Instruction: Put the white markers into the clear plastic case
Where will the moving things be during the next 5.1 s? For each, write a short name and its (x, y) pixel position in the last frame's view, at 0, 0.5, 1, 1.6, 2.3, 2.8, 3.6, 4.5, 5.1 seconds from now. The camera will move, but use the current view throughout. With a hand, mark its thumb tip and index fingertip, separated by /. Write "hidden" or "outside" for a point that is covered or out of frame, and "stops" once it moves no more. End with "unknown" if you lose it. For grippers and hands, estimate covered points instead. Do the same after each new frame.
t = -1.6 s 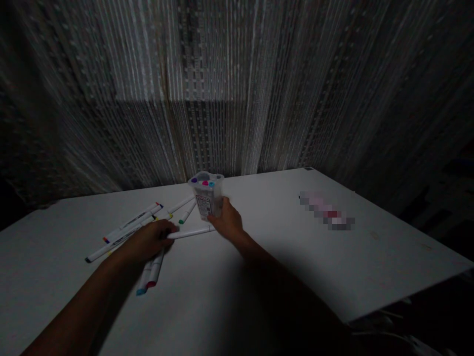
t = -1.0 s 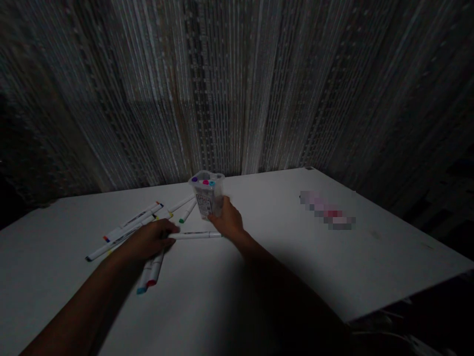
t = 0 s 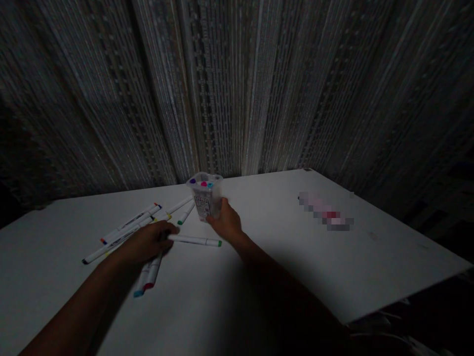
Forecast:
left hand: (169, 242)/(176, 232) (169, 242)/(177, 233) (171, 242)/(179, 233) (174, 242)/(180, 234) (176, 241)/(181, 233) (176, 241)/(182, 232) (183, 241)/(187, 238) (176, 241)/(180, 234) (177, 243)/(183, 236)

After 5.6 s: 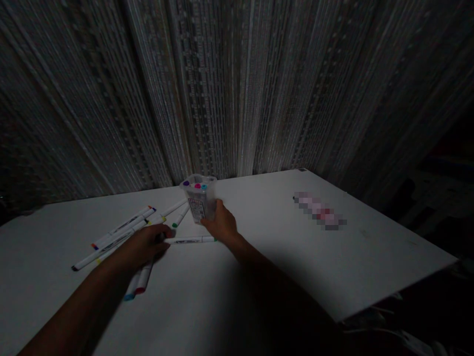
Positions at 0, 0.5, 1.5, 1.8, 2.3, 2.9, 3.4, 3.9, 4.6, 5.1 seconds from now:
white marker with light blue ends: (137, 276) (137, 276) (134, 278) (134, 277) (134, 277) (134, 277) (134, 277) (134, 277) (132, 275) (123, 274)
left hand: (168, 244)/(172, 237) (168, 244)/(170, 239) (174, 243)/(180, 239) (172, 243)/(173, 241) (174, 243)/(178, 232) (171, 243)/(178, 233) (166, 242)/(175, 231) (163, 233)/(170, 226) (169, 245)/(171, 239) (171, 245)/(174, 237)

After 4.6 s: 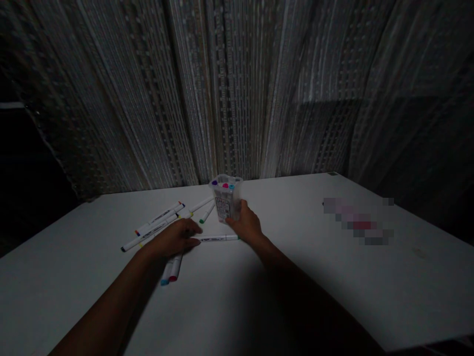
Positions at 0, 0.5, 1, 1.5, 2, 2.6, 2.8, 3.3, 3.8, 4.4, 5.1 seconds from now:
white marker with green ends: (217, 238) (217, 238) (217, 238) (218, 238) (218, 238) (216, 233) (217, 233) (213, 230) (209, 227) (204, 223) (200, 234)
left hand: (198, 241)/(199, 235) (200, 241)/(202, 234) (200, 240)/(203, 233) (201, 238)/(203, 232) (201, 239)/(204, 232) (202, 233)/(202, 232) (201, 228)/(200, 226) (196, 219)/(196, 219) (193, 215)/(192, 214) (186, 206)/(187, 210) (189, 207)/(192, 208)
right hand: (226, 219)/(236, 205) (227, 218)/(236, 204) (227, 218)/(236, 204) (226, 218)/(235, 205) (226, 218)/(235, 204) (223, 218)/(234, 204) (223, 218)/(233, 204) (228, 199)/(233, 209) (217, 234)/(216, 230) (219, 233)/(218, 229) (201, 264)/(205, 261)

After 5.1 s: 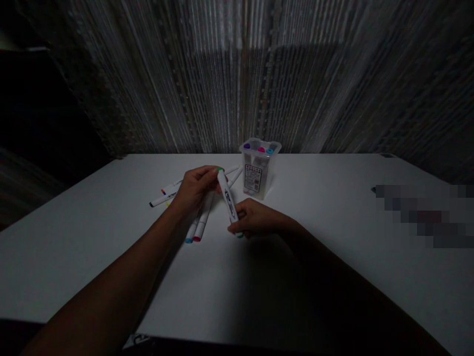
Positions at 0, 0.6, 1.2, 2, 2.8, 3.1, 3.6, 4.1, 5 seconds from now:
left hand: (221, 170)/(222, 172) (219, 170)/(220, 173) (218, 170)/(220, 168) (213, 170)/(217, 168) (214, 168)/(216, 167) (213, 169)/(216, 168) (229, 188)/(234, 190) (230, 192)/(233, 190) (217, 195)/(215, 189)
right hand: (228, 231)/(233, 229) (230, 240)/(232, 229) (230, 240)/(232, 230) (229, 234)/(229, 226) (227, 228)/(231, 227) (227, 228)/(231, 227) (224, 232)/(227, 229) (225, 232)/(228, 229) (238, 213)/(240, 213)

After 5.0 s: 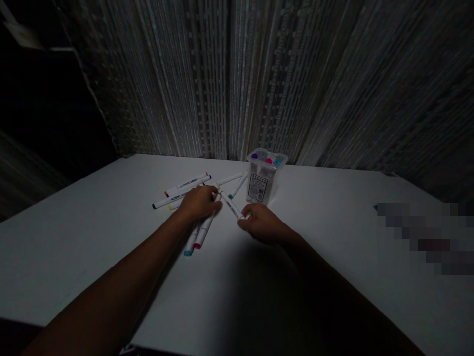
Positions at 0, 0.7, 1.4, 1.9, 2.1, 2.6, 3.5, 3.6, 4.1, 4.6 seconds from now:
white marker with red ends: (206, 223) (210, 215) (231, 191) (230, 192) (231, 193) (230, 192) (233, 194) (233, 192) (223, 184) (215, 205)
white marker with light blue ends: (196, 230) (188, 236) (191, 232) stops
left hand: (221, 202)/(219, 195) (224, 187)/(223, 185) (217, 174)/(211, 172) (213, 177)/(212, 176) (213, 177)/(214, 176) (214, 176)/(218, 178) (223, 179)/(218, 181) (221, 178)/(216, 178) (214, 169)/(209, 170) (218, 173)/(211, 184)
right hand: (241, 222)/(243, 223) (235, 218)/(248, 220) (242, 201)/(247, 212) (244, 201)/(241, 207) (244, 201)/(238, 205) (246, 197)/(240, 202) (250, 194)/(247, 203) (249, 195)/(247, 204) (241, 202)/(244, 208) (246, 218)/(250, 223)

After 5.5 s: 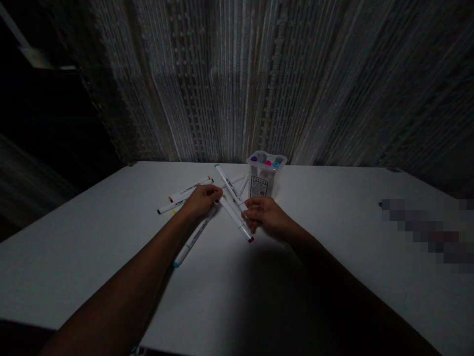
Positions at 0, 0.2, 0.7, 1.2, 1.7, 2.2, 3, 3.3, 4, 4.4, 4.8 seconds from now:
white marker with green ends: (232, 192) (224, 195) (217, 201) (218, 201) (225, 197) (237, 200) (248, 197) (249, 195) (258, 197) (242, 215) (243, 205)
white marker with red ends: (234, 217) (235, 217) (237, 221) (238, 222) (238, 233) stops
left hand: (224, 193)/(222, 197) (222, 196)/(224, 198) (223, 193)/(222, 195) (223, 196)/(222, 197) (222, 195)/(222, 192) (237, 197)/(244, 193) (234, 195)/(234, 203) (231, 193)/(232, 201) (237, 203)/(242, 207) (227, 189)/(234, 185) (227, 187)/(225, 191)
right hand: (239, 212)/(243, 208) (239, 217)/(239, 210) (239, 218)/(237, 212) (240, 218)/(238, 212) (240, 216)/(240, 209) (231, 221)/(235, 226) (253, 192)/(253, 191) (257, 188)/(255, 190) (243, 205)/(243, 200) (235, 218)/(241, 223) (248, 205)/(241, 204)

